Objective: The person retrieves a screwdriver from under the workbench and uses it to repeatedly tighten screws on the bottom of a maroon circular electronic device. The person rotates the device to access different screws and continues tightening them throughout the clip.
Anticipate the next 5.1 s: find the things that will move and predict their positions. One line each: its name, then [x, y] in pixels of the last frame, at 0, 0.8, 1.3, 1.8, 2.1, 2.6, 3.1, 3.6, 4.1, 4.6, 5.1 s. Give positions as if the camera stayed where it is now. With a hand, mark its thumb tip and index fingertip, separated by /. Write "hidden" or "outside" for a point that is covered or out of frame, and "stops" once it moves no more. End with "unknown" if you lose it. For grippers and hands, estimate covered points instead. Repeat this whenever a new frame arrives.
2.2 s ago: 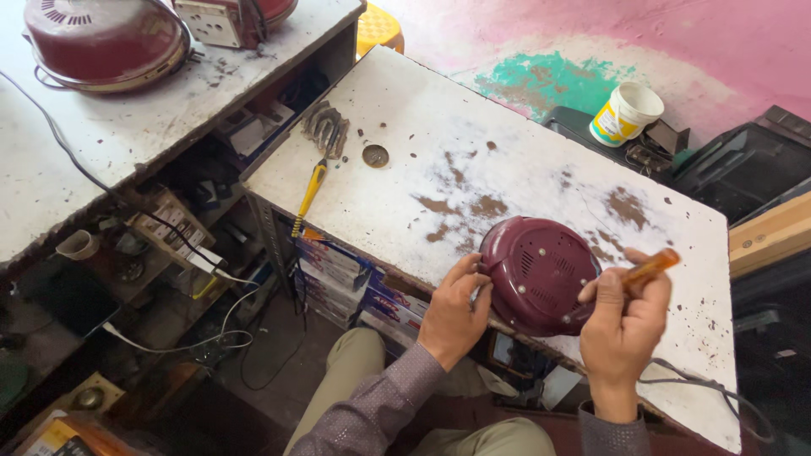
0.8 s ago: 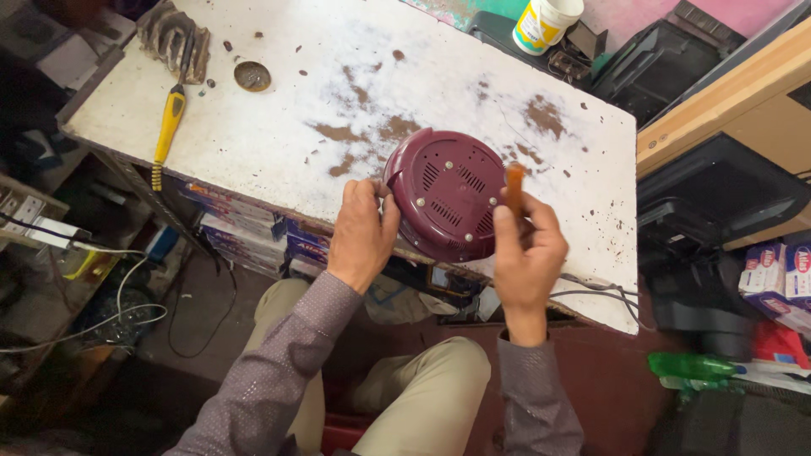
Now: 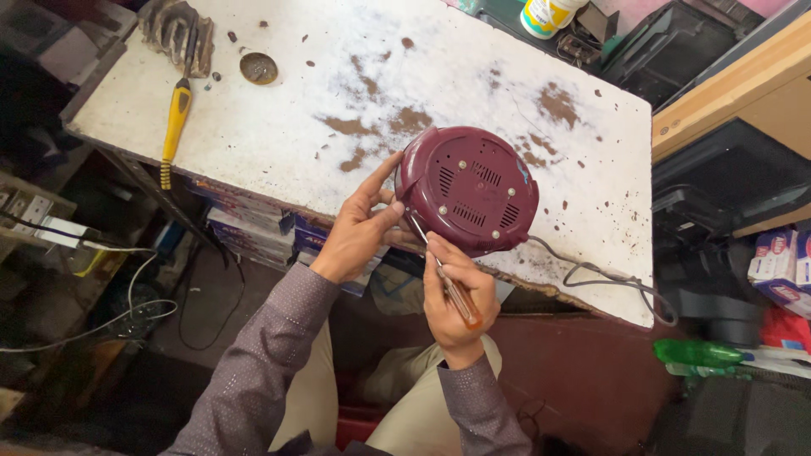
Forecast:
orange-handled screwdriver: [449, 279] [412, 256] [402, 276] [429, 289] [429, 292] [406, 286] [451, 284] [417, 283] [454, 297] [419, 278] [446, 295]
left hand: [401, 209]/[396, 156] [401, 203]/[400, 159] [395, 203]/[392, 167] [420, 171]/[411, 145] [428, 174]/[415, 145] [429, 185]/[402, 156] [424, 185]/[400, 155] [420, 192]/[392, 168] [426, 186]/[411, 172] [422, 186]/[407, 179] [431, 183]/[412, 181]
right hand: [429, 256]/[453, 264] [402, 270]/[404, 266] [391, 264]/[398, 268] [414, 262]/[420, 264] [413, 268]/[420, 268] [397, 275]/[404, 288] [430, 269]/[437, 265] [405, 283]/[412, 293] [432, 276]/[442, 275] [413, 287]/[415, 288] [431, 269]/[443, 280]

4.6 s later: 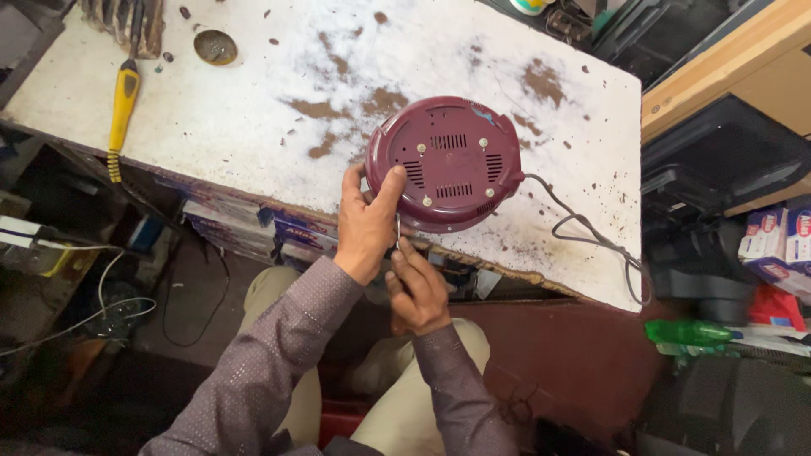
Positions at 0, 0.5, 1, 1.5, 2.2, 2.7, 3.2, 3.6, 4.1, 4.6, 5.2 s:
maroon round electronic device with cord: [444, 163] [448, 162] [446, 163] [449, 162] [457, 161] [467, 162] [465, 147] [461, 186] [460, 174] stops
orange-handled screwdriver: [398, 269] [424, 286] [405, 285] [498, 271] [506, 234] [579, 135] [551, 172] [548, 205] [546, 237] [528, 229] [550, 228]
left hand: [396, 172]/[383, 165] [405, 167]/[387, 167] [401, 169]/[387, 168] [403, 175]/[398, 171] [422, 215]/[398, 189] [417, 196]/[411, 166] [387, 134]/[413, 114] [401, 127]/[427, 130] [393, 128]/[411, 122] [382, 153]/[385, 125] [418, 198]/[397, 127]
right hand: [392, 277]/[393, 279] [409, 259]/[420, 270] [392, 263]/[403, 272] [477, 246]/[500, 248] [470, 219]/[491, 212] [553, 115]/[543, 125] [484, 195]/[543, 123] [475, 233]/[528, 207] [503, 237]/[527, 200] [498, 214]/[522, 201] [529, 205]/[531, 203]

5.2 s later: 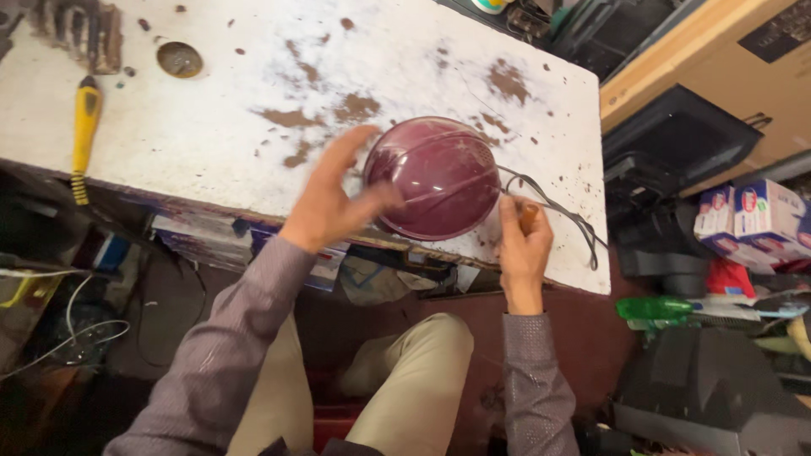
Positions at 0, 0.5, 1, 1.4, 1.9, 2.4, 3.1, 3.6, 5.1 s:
maroon round electronic device with cord: [432, 177] [442, 145] [421, 156] [426, 157] [428, 150] [425, 147] [426, 147] [423, 146] [423, 141]
orange-handled screwdriver: [523, 222] [537, 162] [504, 140] [535, 173] [492, 244] [481, 232] [479, 233] [467, 225] [458, 211]
left hand: [396, 201]/[371, 132] [435, 171]/[393, 116] [386, 111]/[368, 141] [408, 156]/[379, 125] [414, 143]/[378, 108] [411, 134]/[374, 107] [414, 134]/[375, 109] [406, 128]/[375, 109] [406, 123]/[375, 111]
right hand: [502, 201]/[504, 199] [502, 148]/[499, 160] [467, 123]/[465, 123] [552, 135]/[539, 132] [482, 242]/[513, 239] [469, 230]/[503, 228] [464, 226]/[503, 229] [446, 220]/[489, 206] [471, 216]/[472, 183]

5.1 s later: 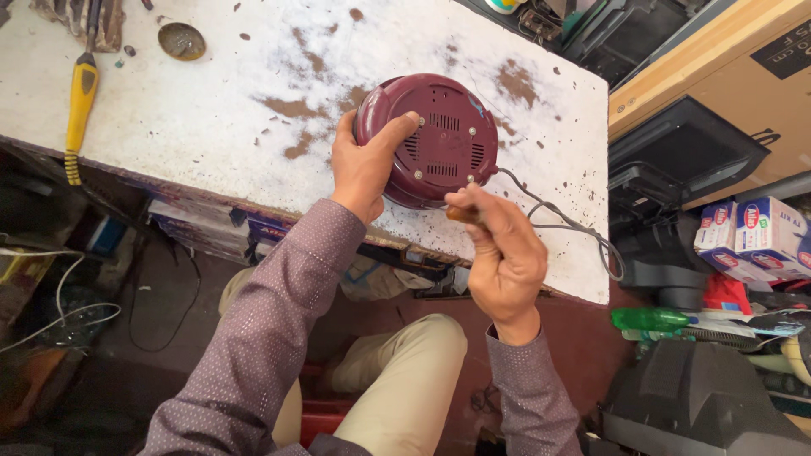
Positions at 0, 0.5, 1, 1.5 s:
orange-handled screwdriver: [459, 213] [472, 200] [474, 193] [483, 192]
right hand: [471, 218]/[474, 185] [465, 199]/[489, 162] [480, 199]/[495, 166] [482, 199]/[528, 164]

